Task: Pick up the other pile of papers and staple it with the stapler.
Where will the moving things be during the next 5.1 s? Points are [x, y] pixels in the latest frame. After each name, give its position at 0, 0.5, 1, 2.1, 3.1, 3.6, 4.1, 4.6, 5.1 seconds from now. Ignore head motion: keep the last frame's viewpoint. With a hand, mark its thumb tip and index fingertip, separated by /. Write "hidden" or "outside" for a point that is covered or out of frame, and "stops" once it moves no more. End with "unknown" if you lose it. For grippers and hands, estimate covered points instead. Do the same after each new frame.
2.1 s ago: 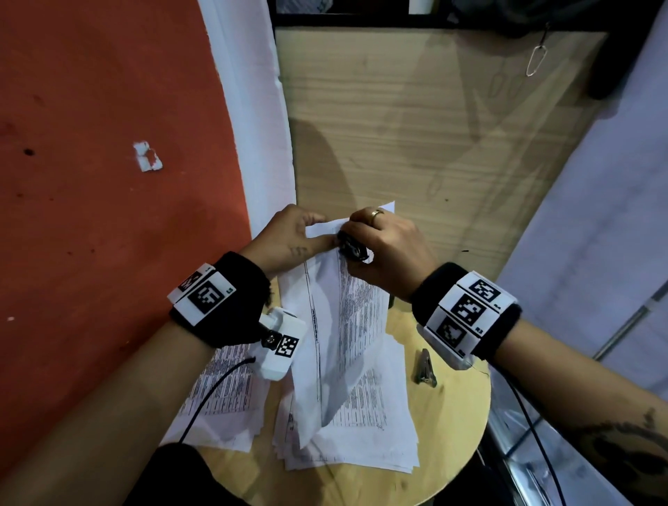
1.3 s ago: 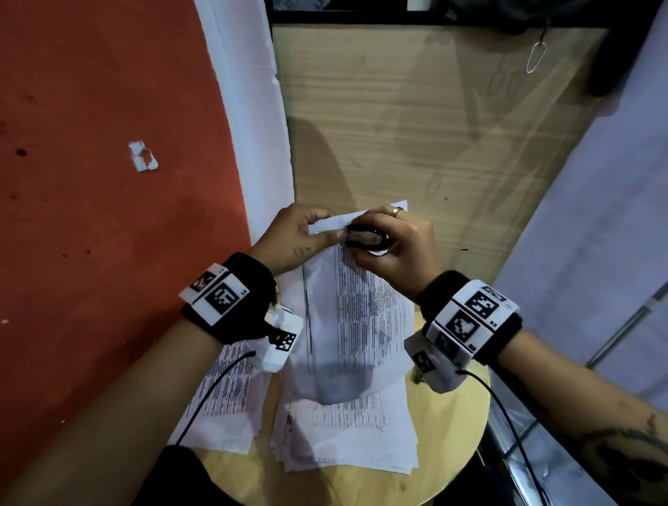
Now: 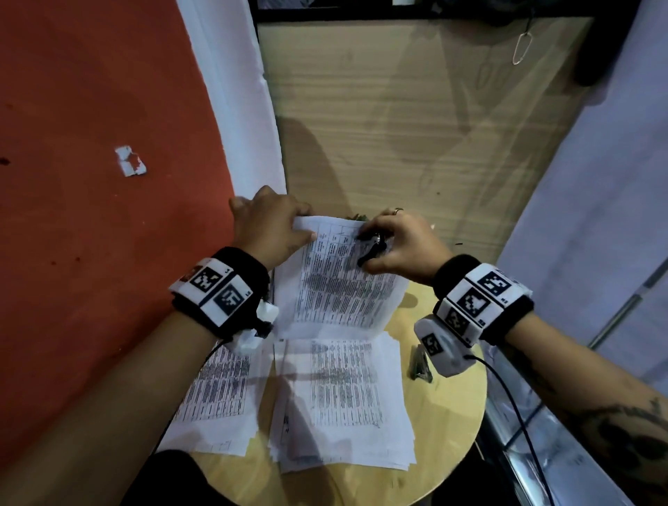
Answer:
small black stapler: [374, 248] [373, 236] [362, 237] [358, 240] [376, 265] [377, 270] [376, 239] [362, 342] [371, 385]
printed sheets with faint table: [336, 280] [353, 285] [356, 305] [340, 316] [323, 287] [321, 268] [313, 238] [219, 335] [219, 369]
left hand: [323, 227]/[313, 214] [349, 232]/[321, 236] [358, 235]/[342, 239] [345, 237]/[339, 239] [323, 219]/[314, 222] [308, 225]/[298, 229] [263, 259]/[250, 239] [188, 342]/[178, 339] [191, 370]/[173, 359]
right hand: [362, 267]/[358, 236] [360, 253]/[361, 222] [356, 252]/[349, 216] [347, 248]/[347, 232] [358, 273]/[365, 258] [360, 284]/[358, 262] [371, 250]/[370, 232] [354, 344]/[359, 343] [363, 388]/[367, 395]

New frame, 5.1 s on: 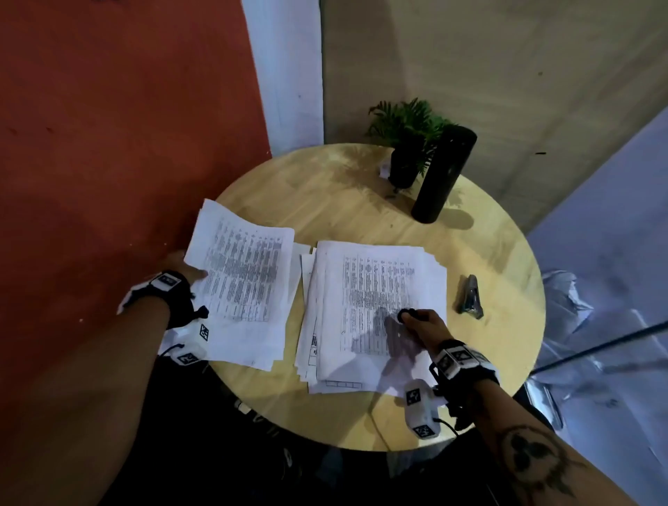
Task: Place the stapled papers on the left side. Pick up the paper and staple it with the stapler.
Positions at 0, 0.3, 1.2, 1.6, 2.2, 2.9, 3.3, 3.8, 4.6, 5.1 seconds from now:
small black stapler: [410, 315] [410, 313] [415, 322] [430, 253] [461, 205] [603, 102] [656, 82] outside outside [600, 1]
printed sheets with dense text: [374, 311] [374, 311] [368, 317] [381, 291] [400, 244] [456, 193] [456, 175] [481, 165] [480, 187] [502, 206]
left hand: [210, 277]/[189, 262] [274, 239]/[257, 226] [334, 291]/[328, 293] [349, 264]/[348, 260] [357, 235]/[330, 217] [507, 52]/[469, 27] [497, 44]/[435, 77] outside/[442, 34] outside/[496, 11] outside
right hand: [401, 316]/[406, 326] [400, 313]/[406, 325] [406, 321]/[406, 324] [417, 260]/[423, 240] [445, 220]/[432, 192] [557, 144]/[531, 70] [585, 139]/[568, 46] [577, 30]/outside [569, 32]/outside [596, 29]/outside

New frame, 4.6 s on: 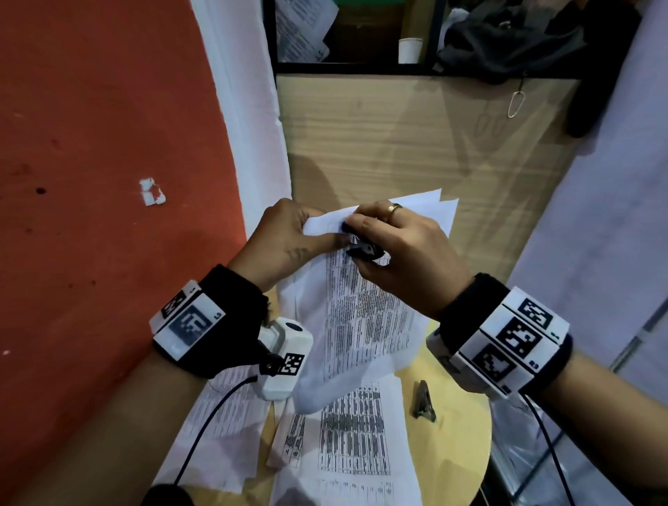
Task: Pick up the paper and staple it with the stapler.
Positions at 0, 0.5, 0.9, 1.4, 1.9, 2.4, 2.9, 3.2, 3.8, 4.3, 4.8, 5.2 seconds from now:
small black stapler: [362, 244] [363, 245] [360, 245] [369, 236] [372, 275] [380, 255] [375, 261] [377, 254] [366, 257] [366, 256] [370, 255] [377, 247]
printed sheets with dense text: [360, 305] [376, 314] [372, 315] [370, 309] [342, 286] [337, 295] [350, 303] [356, 309] [364, 318] [365, 321] [363, 315] [373, 303]
left hand: [360, 233]/[338, 244] [352, 242]/[350, 246] [349, 242]/[352, 237] [351, 225]/[335, 245] [329, 232]/[320, 237] [331, 247]/[321, 252] [352, 252]/[341, 245] [350, 253]/[333, 256] [360, 255]/[340, 256] [360, 258]/[349, 250] [353, 252]/[352, 251] [364, 236]/[359, 233]
right hand: [357, 252]/[348, 226] [359, 255]/[354, 234] [351, 251]/[347, 234] [354, 243]/[354, 225] [358, 289]/[366, 276] [366, 275]/[363, 245] [361, 284]/[356, 258] [359, 269]/[358, 241] [361, 266]/[350, 242] [361, 258]/[354, 243] [356, 260]/[352, 243] [363, 254]/[362, 230]

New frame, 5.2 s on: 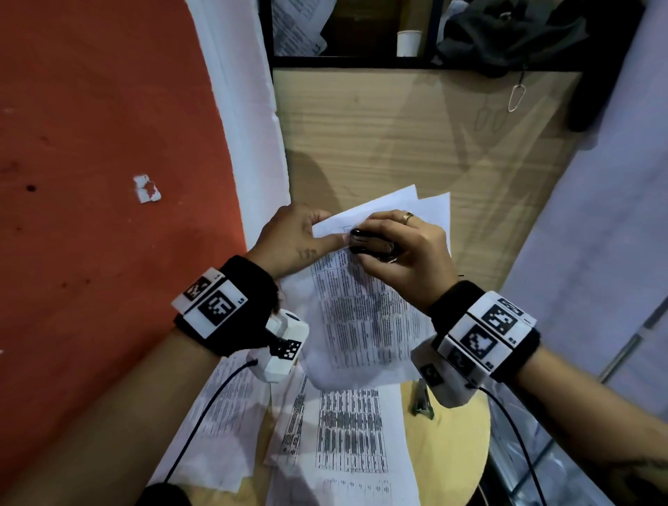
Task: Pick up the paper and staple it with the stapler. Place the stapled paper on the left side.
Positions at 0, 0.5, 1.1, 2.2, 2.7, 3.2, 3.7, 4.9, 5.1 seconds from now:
small black stapler: [373, 245] [388, 255] [396, 283] [370, 370] [376, 422] [371, 424] [372, 423] [396, 315] [403, 298]
printed sheets with dense text: [367, 303] [353, 282] [340, 307] [245, 356] [233, 379] [235, 418] stops
printed sheets with bold table: [348, 433] [348, 433] [348, 433] [348, 433] [348, 433] [348, 433] [346, 423] [351, 345] [354, 327]
left hand: [359, 233]/[354, 231] [340, 233]/[327, 239] [328, 260]/[320, 257] [198, 370]/[187, 367] [182, 388]/[156, 376] [316, 387]/[298, 365] [308, 375]/[299, 364] [320, 348]/[319, 339] [322, 314]/[313, 299]
right hand: [358, 253]/[357, 228] [367, 257]/[373, 245] [382, 290]/[385, 271] [364, 370]/[368, 366] [367, 424]/[371, 423] [365, 424]/[370, 425] [365, 426]/[370, 423] [387, 331]/[380, 306] [392, 314]/[384, 288]

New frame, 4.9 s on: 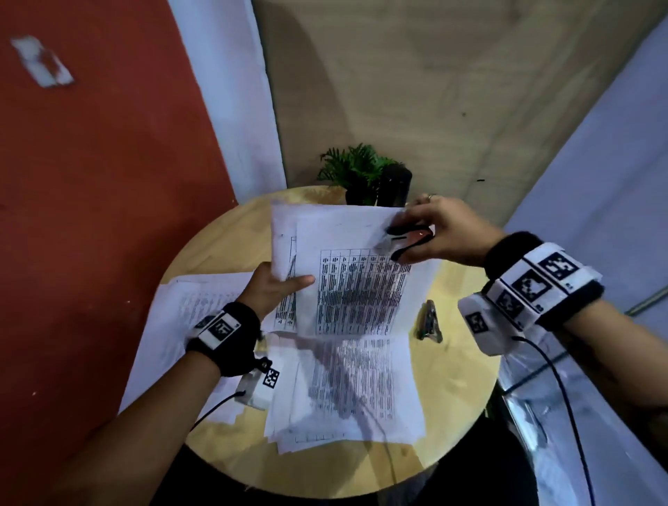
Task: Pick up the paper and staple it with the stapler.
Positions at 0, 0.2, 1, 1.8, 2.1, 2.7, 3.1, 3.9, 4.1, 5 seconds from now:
small black stapler: [410, 240] [423, 218] [421, 146] [364, 149] [358, 147] [355, 156] [363, 163] [379, 144] [380, 150] [406, 166]
printed sheets with bold table: [350, 273] [354, 256] [362, 220] [388, 249] [385, 254] [382, 260] [373, 270] [388, 237] [378, 229] [351, 224]
left hand: [312, 280]/[311, 269] [310, 243]/[298, 222] [337, 149]/[319, 143] [362, 115]/[338, 145] [359, 110]/[340, 128] [357, 127]/[305, 158] [359, 135]/[319, 160] [349, 124]/[330, 133] [350, 122]/[330, 137] [335, 140]/[317, 139]
right hand: [398, 260]/[388, 228] [407, 242]/[396, 205] [392, 182]/[393, 126] [359, 185]/[345, 133] [347, 166]/[344, 137] [352, 179]/[342, 142] [350, 170]/[349, 152] [359, 147]/[353, 121] [361, 153]/[362, 133] [389, 193]/[381, 144]

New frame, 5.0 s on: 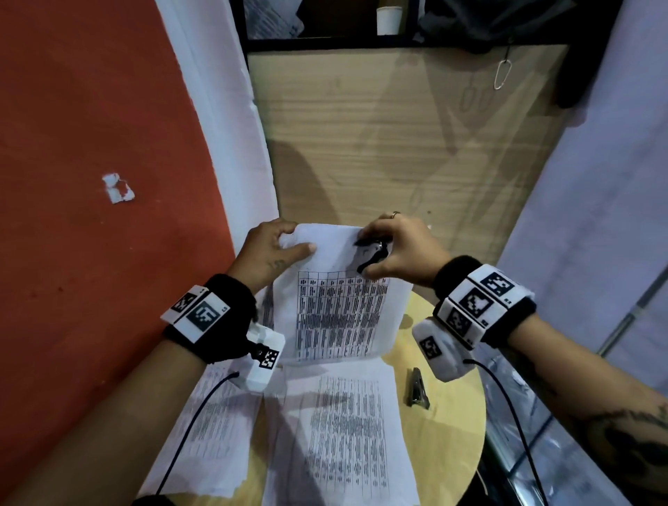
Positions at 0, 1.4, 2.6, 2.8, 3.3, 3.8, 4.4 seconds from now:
small black stapler: [373, 256] [351, 253] [360, 246] [359, 254] [382, 270] [385, 277] [394, 250]
printed sheets with bold table: [337, 295] [346, 327] [344, 308] [343, 304] [325, 316] [333, 299] [333, 272]
left hand: [325, 242]/[314, 241] [351, 245]/[336, 245] [354, 235]/[332, 243] [349, 239]/[323, 251] [323, 247]/[307, 252] [321, 253]/[314, 248] [277, 281]/[268, 264]
right hand: [362, 274]/[356, 242] [346, 262]/[339, 242] [348, 251]/[346, 237] [348, 260]/[348, 248] [367, 281]/[370, 270] [372, 292]/[368, 270] [382, 256]/[390, 240]

